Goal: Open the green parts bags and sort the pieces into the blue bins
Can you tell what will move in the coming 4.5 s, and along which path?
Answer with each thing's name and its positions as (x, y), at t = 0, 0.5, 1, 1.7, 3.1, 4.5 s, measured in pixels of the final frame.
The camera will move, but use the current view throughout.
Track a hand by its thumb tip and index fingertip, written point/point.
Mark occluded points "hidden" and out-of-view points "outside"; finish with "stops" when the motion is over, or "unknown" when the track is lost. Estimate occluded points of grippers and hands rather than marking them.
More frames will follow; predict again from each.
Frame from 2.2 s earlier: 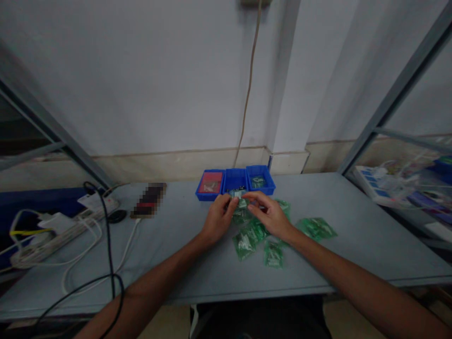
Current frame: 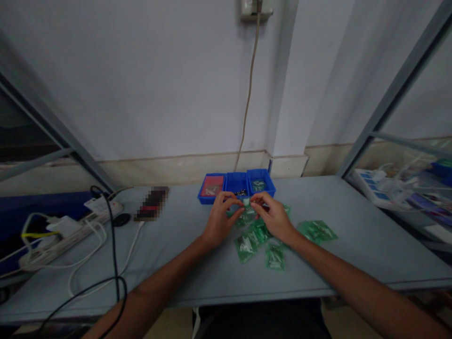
left hand: (242, 208)/(243, 205) (242, 209)/(244, 207) (242, 209)/(242, 208) (240, 201)/(239, 205) (239, 202)/(238, 212) (241, 203)/(239, 217)

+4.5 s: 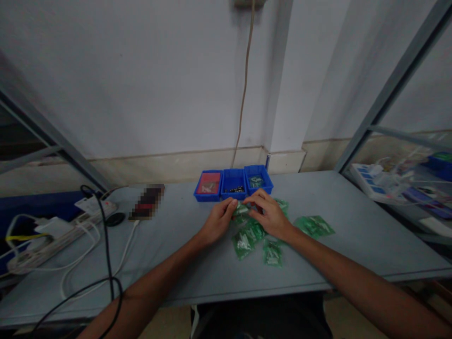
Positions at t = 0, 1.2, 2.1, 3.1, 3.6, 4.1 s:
small green parts bag: (242, 208) (246, 204) (239, 204) (239, 200) (252, 183) (256, 182)
left hand: (237, 201)/(235, 215) (239, 204)/(239, 195) (239, 201)/(235, 214) (238, 202)/(237, 202) (239, 209)/(232, 208) (242, 215)/(238, 212)
right hand: (247, 209)/(244, 207) (249, 201)/(257, 210) (245, 211)/(240, 201) (247, 205)/(247, 202) (259, 193)/(259, 183) (251, 200)/(249, 197)

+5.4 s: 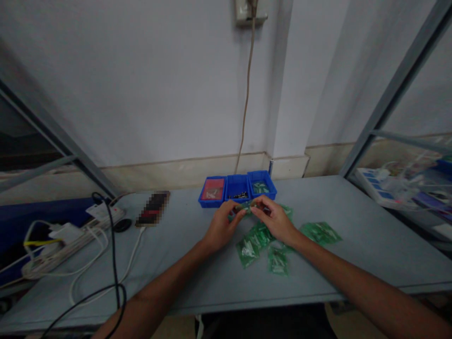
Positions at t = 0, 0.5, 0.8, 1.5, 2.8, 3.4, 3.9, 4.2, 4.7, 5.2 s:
left hand: (244, 211)/(242, 214) (244, 212)/(242, 216) (245, 213)/(242, 216) (247, 215)/(245, 215) (248, 215)/(247, 211) (245, 213)/(243, 215) (244, 211)/(243, 214) (246, 213)/(244, 214) (244, 211)/(240, 216) (241, 214)/(251, 208)
right hand: (251, 209)/(251, 208) (251, 210)/(254, 212) (252, 211)/(252, 207) (251, 213)/(252, 216) (250, 213)/(250, 211) (248, 217)/(251, 206) (251, 210)/(253, 203) (251, 211)/(253, 214) (250, 212)/(253, 217) (255, 204)/(256, 199)

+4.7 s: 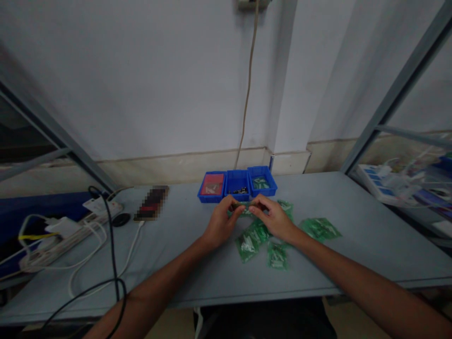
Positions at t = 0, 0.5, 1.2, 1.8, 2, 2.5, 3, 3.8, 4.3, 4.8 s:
small green parts bag: (245, 207) (248, 205) (246, 205) (249, 206) (245, 202) (250, 203) (247, 197) (246, 205) (249, 198) (247, 198)
left hand: (243, 207)/(239, 211) (240, 209)/(250, 203) (245, 208)/(244, 204) (242, 208)/(246, 205) (241, 205)/(242, 208) (245, 210)/(247, 210) (236, 209)/(248, 200) (239, 202)/(240, 209) (239, 206)/(248, 204) (237, 206)/(246, 197)
right hand: (249, 208)/(253, 212) (255, 199)/(256, 194) (252, 203)/(254, 199) (254, 199)/(254, 203) (259, 196)/(251, 203) (255, 197)/(260, 208) (258, 195)/(256, 202) (256, 204)/(249, 200) (254, 201)/(253, 203) (255, 200)/(253, 201)

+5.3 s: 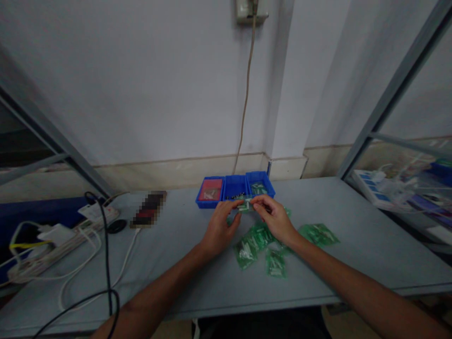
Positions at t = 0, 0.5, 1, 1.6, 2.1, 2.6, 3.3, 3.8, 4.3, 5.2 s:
left hand: (239, 214)/(244, 203) (240, 211)/(240, 214) (241, 212)/(237, 222) (240, 212)/(237, 220) (239, 211)/(238, 216) (239, 211)/(239, 212) (234, 207)/(236, 202) (242, 214)/(241, 215) stops
right hand: (254, 205)/(251, 204) (251, 209)/(249, 209) (251, 208)/(250, 211) (252, 206)/(256, 201) (252, 206)/(254, 207) (251, 207)/(253, 209) (253, 213)/(249, 209) (253, 206)/(257, 200) (252, 207)/(251, 210) (253, 206)/(252, 214)

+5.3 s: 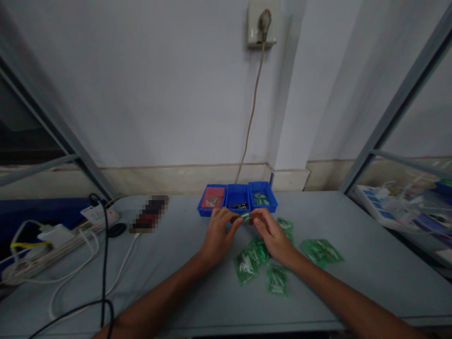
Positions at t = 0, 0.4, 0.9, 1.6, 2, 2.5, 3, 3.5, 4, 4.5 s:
small green parts bag: (246, 217) (245, 221) (245, 215) (255, 222) (247, 220) (246, 221) (249, 219) (253, 219) (246, 222) (246, 222)
left hand: (242, 219)/(242, 221) (242, 220)/(241, 225) (235, 218)/(244, 211) (247, 230)/(253, 226) (240, 225)/(246, 216) (243, 220)/(237, 232) (242, 220)/(245, 224) (243, 225)/(251, 216) (240, 218)/(240, 224) (239, 217)/(243, 223)
right hand: (254, 219)/(251, 217) (253, 222)/(252, 220) (255, 222)/(250, 216) (258, 213)/(258, 217) (258, 214)/(259, 228) (259, 224)/(250, 222) (255, 218)/(253, 218) (257, 214)/(258, 216) (258, 214)/(252, 216) (255, 222)/(250, 216)

